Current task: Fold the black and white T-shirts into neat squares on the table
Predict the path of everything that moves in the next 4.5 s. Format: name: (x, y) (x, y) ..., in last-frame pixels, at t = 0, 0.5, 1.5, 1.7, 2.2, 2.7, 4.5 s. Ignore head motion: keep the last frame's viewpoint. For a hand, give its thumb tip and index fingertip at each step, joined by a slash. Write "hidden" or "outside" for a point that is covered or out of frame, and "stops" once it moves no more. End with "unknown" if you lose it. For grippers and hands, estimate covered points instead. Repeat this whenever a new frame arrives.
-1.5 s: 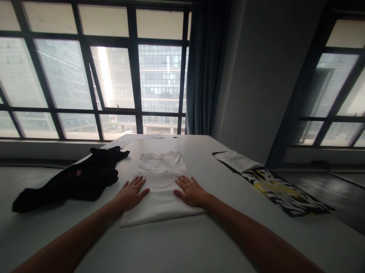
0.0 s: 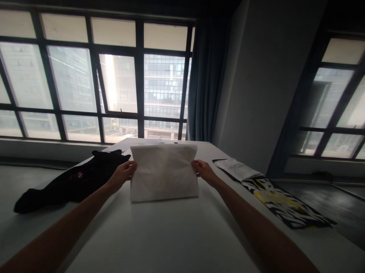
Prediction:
white T-shirt: (164, 173) (163, 184) (163, 190) (163, 190) (162, 190) (189, 177) (233, 163)
left hand: (138, 167)/(140, 167) (141, 191)/(139, 190) (161, 180)/(157, 174) (154, 179)/(147, 173) (139, 180)/(135, 176) (141, 184)/(138, 179) (118, 178)/(117, 178)
right hand: (191, 164)/(189, 165) (189, 188)/(186, 181) (165, 180)/(169, 174) (175, 177)/(181, 171) (179, 187)/(187, 184) (206, 162)/(206, 160) (195, 180)/(197, 174)

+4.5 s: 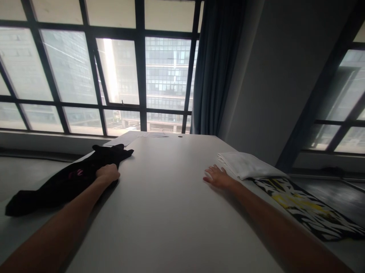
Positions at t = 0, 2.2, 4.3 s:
black T-shirt with pink lettering: (74, 178) (171, 176) (166, 196)
left hand: (120, 175)/(119, 175) (139, 141)/(137, 140) (125, 171)/(121, 173)
right hand: (203, 178)/(205, 171) (203, 147)/(205, 143) (215, 166)/(220, 168)

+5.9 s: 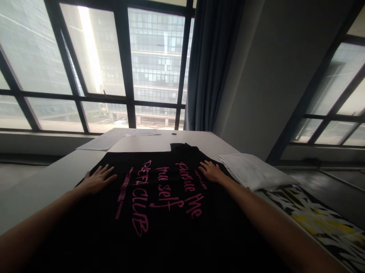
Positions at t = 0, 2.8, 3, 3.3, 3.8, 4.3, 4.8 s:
black T-shirt with pink lettering: (160, 205) (156, 198) (154, 216) (154, 215) (153, 211) (151, 212) (154, 218)
right hand: (200, 168)/(200, 164) (264, 224)/(258, 211) (276, 241)/(271, 227) (251, 220)/(236, 203) (228, 183)/(232, 183) (224, 186)/(221, 185) (211, 207)/(209, 191)

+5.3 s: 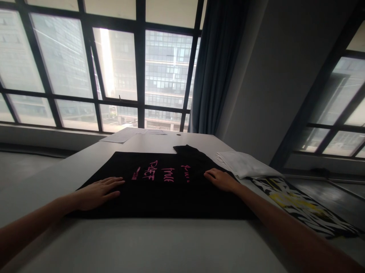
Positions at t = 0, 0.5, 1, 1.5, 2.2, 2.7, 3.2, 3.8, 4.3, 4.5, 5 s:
black T-shirt with pink lettering: (163, 186) (159, 189) (159, 186) (160, 192) (161, 192) (163, 191) (159, 191) (160, 192) (163, 193) (161, 185) (155, 182)
left hand: (118, 192)/(125, 182) (123, 156)/(123, 154) (120, 151)/(124, 151) (105, 169)/(112, 167) (100, 171)/(108, 168) (98, 173)/(106, 171) unknown
right hand: (204, 175)/(204, 174) (190, 149)/(190, 147) (198, 148)/(197, 146) (223, 190)/(214, 178) (223, 187)/(223, 187) (223, 194)/(230, 199) (204, 171)/(205, 164) (208, 171)/(207, 166) (215, 171)/(211, 168) (211, 162)/(209, 159) (198, 152)/(196, 148)

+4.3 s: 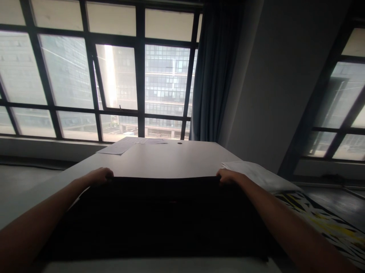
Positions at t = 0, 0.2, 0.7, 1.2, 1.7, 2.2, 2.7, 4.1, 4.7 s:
black T-shirt with pink lettering: (163, 216) (160, 206) (153, 202) (139, 180) (157, 190) (178, 208) (181, 227) (175, 200) (172, 198)
left hand: (108, 182)/(112, 181) (106, 177)/(109, 176) (104, 176)/(104, 177) (100, 184)/(100, 181) (122, 209)/(127, 195) (145, 246)/(158, 230) (139, 265)/(147, 261) (142, 222)/(146, 217) (165, 201)/(161, 187)
right hand: (223, 186)/(218, 183) (217, 176)/(214, 172) (201, 163)/(199, 159) (160, 178)/(152, 174) (187, 192)/(176, 192) (224, 218)/(207, 210) (236, 244)/(225, 245) (210, 216)/(204, 209) (174, 200)/(178, 187)

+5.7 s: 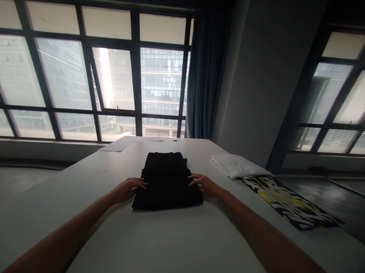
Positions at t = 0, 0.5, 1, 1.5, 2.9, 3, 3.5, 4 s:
black T-shirt with pink lettering: (167, 182) (172, 205) (167, 182) (167, 183) (167, 183) (167, 183) (168, 184) (190, 165)
left hand: (138, 190)/(147, 189) (141, 202)/(143, 201) (148, 185)/(144, 176) (164, 190)/(166, 180) (156, 171)/(151, 166) (153, 173)/(148, 167) (148, 185)/(145, 178) (151, 190)/(147, 183)
right hand: (196, 188)/(188, 187) (208, 195)/(203, 194) (188, 184)/(188, 175) (172, 188)/(170, 177) (176, 171)/(180, 166) (180, 173)/(185, 168) (185, 180)/(190, 182) (204, 151)/(205, 146)

